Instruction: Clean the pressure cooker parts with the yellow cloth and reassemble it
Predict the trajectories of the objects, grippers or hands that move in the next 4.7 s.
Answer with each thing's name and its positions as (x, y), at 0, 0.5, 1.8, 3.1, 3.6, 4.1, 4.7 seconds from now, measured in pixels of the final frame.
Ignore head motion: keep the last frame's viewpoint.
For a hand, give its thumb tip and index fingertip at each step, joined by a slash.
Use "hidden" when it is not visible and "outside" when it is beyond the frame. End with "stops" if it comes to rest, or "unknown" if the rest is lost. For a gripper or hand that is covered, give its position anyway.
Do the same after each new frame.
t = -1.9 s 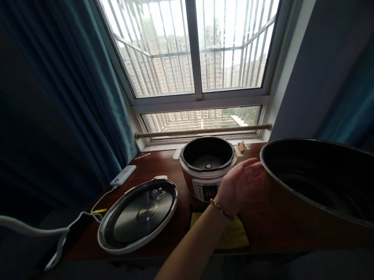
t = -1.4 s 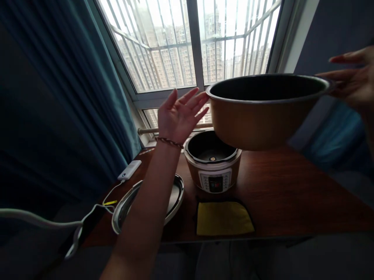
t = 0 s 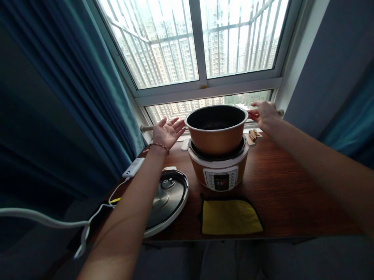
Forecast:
copper-colored inner pot: (216, 129) (217, 133) (218, 140) stops
left hand: (167, 118)/(178, 117) (170, 124)/(180, 123) (177, 136)/(184, 136) (182, 137)/(186, 139) (186, 138)/(189, 139) (125, 176)/(139, 169) (219, 238)/(221, 219)
right hand: (251, 105)/(254, 104) (251, 114)/(252, 113) (244, 125)/(245, 125) (239, 128)/(245, 125) (241, 131)/(244, 128) (251, 173)/(248, 165) (235, 226)/(229, 212)

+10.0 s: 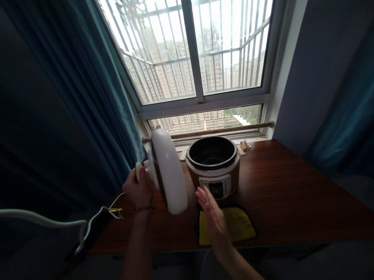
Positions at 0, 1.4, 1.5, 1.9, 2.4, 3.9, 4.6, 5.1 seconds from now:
white-rimmed pressure cooker lid: (165, 171) (214, 150) (214, 151) (213, 152) (212, 152) (213, 152) (209, 145) (211, 149)
left hand: (142, 168)/(149, 169) (220, 135)/(207, 135) (220, 135)/(208, 135) (221, 135)/(209, 135) (223, 135)/(210, 134) (220, 136)/(211, 135) (215, 131)/(211, 128) (216, 137)/(214, 133)
right hand: (205, 204)/(202, 188) (218, 176)/(232, 162) (219, 176)/(231, 163) (223, 177)/(236, 163) (227, 146)/(234, 139) (222, 126)/(223, 127) (231, 125)/(232, 126) (237, 137)/(242, 141)

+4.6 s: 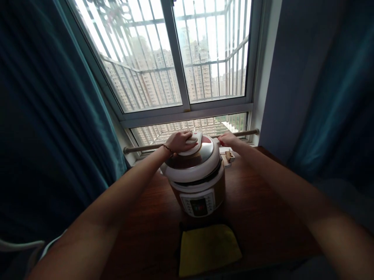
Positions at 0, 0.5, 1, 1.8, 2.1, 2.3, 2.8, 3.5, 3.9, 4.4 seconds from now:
white-rimmed pressure cooker lid: (192, 157) (194, 162) (195, 165) stops
left hand: (197, 144)/(193, 139) (198, 149)/(197, 145) (199, 153)/(198, 148) (202, 153)/(199, 147) (202, 152)/(199, 148) (202, 152)/(199, 148) (205, 149)/(196, 147) (199, 148)/(197, 145) (199, 148)/(197, 145) (164, 156)/(166, 158)
right hand: (215, 136)/(216, 136) (220, 149)/(225, 152) (222, 144)/(223, 147) (230, 161)/(229, 156) (230, 161)/(229, 156) (230, 161)/(229, 156) (230, 161)/(229, 157) (224, 159)/(222, 152) (224, 158)/(220, 153) (229, 153)/(226, 158)

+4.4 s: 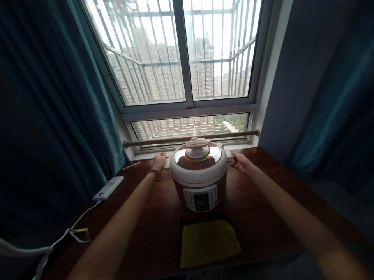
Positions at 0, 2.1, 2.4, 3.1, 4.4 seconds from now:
white-rimmed pressure cooker lid: (198, 161) (267, 152) stops
pressure cooker base with control panel: (200, 191) (264, 178) stops
yellow cloth with black trim: (209, 243) (209, 243) (209, 243) (210, 236) (279, 227)
left hand: (167, 151)/(169, 153) (227, 155)/(228, 160) (200, 223)/(204, 214) (194, 250)/(199, 234) (258, 256)/(259, 233)
right hand: (232, 151)/(229, 156) (308, 146)/(296, 150) (303, 206)/(296, 202) (203, 238)/(212, 220) (274, 228)/(275, 210)

